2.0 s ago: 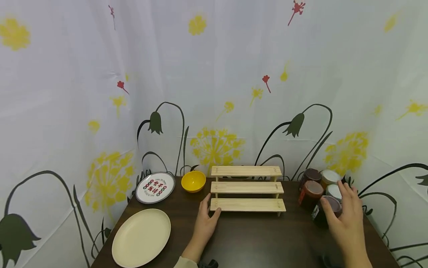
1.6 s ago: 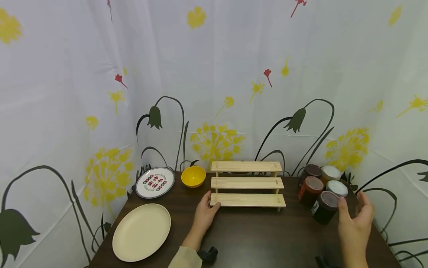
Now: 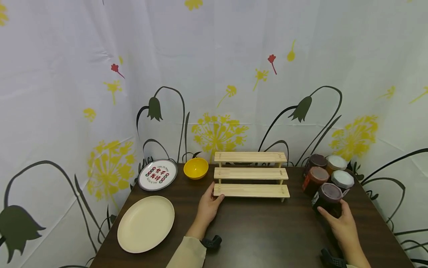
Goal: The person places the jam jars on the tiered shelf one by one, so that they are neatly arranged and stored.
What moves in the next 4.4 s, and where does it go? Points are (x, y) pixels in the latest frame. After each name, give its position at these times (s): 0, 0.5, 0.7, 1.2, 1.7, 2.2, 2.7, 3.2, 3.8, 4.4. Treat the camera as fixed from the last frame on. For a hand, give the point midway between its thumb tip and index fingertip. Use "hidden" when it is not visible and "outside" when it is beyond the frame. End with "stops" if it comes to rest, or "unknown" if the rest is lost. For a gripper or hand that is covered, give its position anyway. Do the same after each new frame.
dark purple jam jar with black label: (327, 199) (327, 199) (328, 200) (337, 200) (326, 198) (303, 185) (273, 166) (250, 153) (236, 148) (233, 147)
right hand: (317, 200) (316, 200) (315, 201) (322, 200) (312, 198) (291, 185) (261, 168) (239, 155) (227, 149) (225, 149)

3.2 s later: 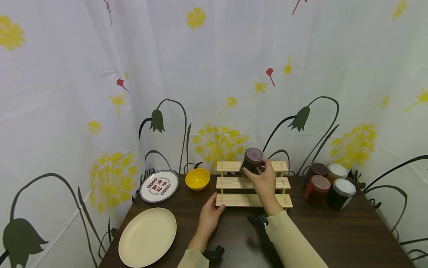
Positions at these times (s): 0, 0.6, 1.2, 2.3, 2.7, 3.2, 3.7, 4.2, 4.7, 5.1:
dark purple jam jar with black label: (251, 162) (238, 156) (235, 156) stops
right hand: (241, 164) (228, 158) (227, 158) (232, 164) (242, 174) (275, 182) (319, 184) (313, 185) stops

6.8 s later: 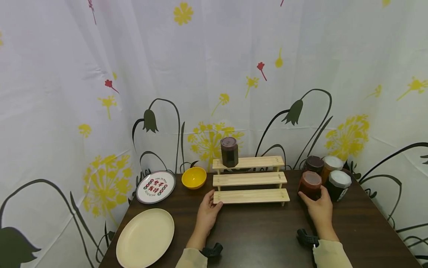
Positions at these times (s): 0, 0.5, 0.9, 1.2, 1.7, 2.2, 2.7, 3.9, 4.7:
red jam jar: (310, 185) (315, 183) (316, 183) (313, 181) (295, 172) (278, 155) (268, 152) stops
right hand: (298, 187) (304, 185) (303, 181) (299, 179) (282, 173) (266, 157) (258, 155) (256, 156) (269, 160)

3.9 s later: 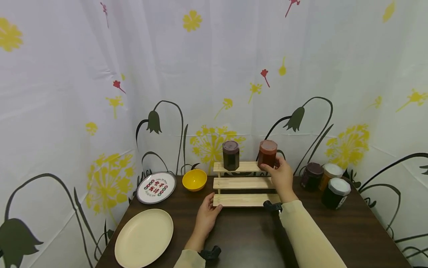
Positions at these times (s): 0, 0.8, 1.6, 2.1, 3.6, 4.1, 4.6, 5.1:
right hand: (257, 160) (269, 165) (312, 168) (348, 171) (326, 191) stops

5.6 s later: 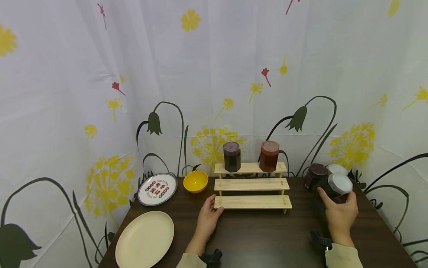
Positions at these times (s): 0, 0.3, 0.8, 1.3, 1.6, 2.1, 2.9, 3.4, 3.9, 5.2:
black jam jar with white lid: (335, 187) (330, 185) (299, 184) (274, 183) (262, 179) (251, 177) (243, 176) stops
right hand: (319, 185) (312, 184) (285, 185) (262, 184) (250, 181) (241, 180) (235, 180) (234, 180) (234, 179) (269, 175)

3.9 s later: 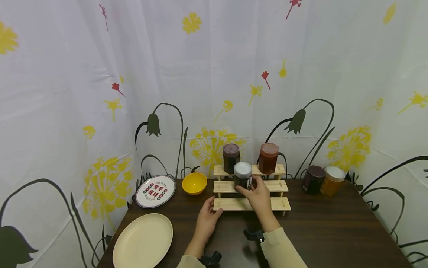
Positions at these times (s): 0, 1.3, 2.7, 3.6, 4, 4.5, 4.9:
right hand: (234, 181) (268, 177) (328, 171) (319, 181) (321, 182) stops

